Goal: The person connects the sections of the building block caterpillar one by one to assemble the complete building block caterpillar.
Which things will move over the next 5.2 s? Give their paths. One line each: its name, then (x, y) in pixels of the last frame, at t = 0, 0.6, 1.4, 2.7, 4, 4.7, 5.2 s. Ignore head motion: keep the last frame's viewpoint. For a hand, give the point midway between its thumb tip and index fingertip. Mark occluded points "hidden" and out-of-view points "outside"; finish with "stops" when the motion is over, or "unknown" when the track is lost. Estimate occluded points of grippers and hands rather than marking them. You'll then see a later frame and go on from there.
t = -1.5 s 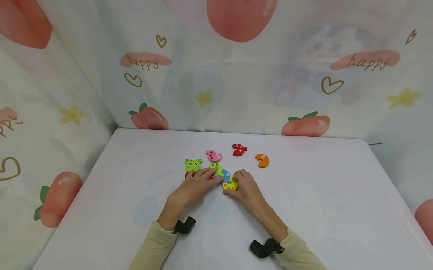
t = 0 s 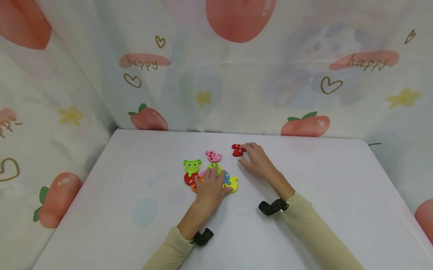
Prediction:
red caterpillar segment: (238, 150) (238, 150) (245, 171) (240, 177) stops
pink dotted caterpillar segment: (213, 157) (213, 157) (213, 157) (213, 157) (213, 157) (240, 149) (264, 149)
orange caterpillar tail segment: (263, 161) (263, 161) (263, 161) (263, 161) (263, 161) (268, 163) (272, 164)
right hand: (247, 154) (241, 149) (247, 172) (244, 178) (228, 156) (245, 152) (271, 152)

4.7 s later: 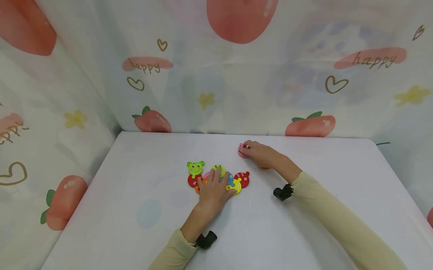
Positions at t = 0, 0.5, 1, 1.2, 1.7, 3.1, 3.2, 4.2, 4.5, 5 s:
caterpillar front assembly with green head: (209, 176) (209, 176) (209, 177) (209, 177) (210, 173) (213, 164) stops
yellow caterpillar segment: (235, 187) (236, 187) (236, 188) (236, 188) (236, 185) (238, 175) stops
red caterpillar segment: (242, 179) (243, 179) (243, 179) (243, 179) (244, 176) (245, 167) stops
pink dotted caterpillar segment: (244, 150) (268, 150) (273, 159) (275, 160) (272, 160) (251, 160) stops
orange caterpillar tail segment: (272, 164) (276, 165) (280, 175) stops
right hand: (249, 154) (275, 153) (285, 164) (288, 168) (280, 165) (256, 162) (257, 162) (287, 179) stops

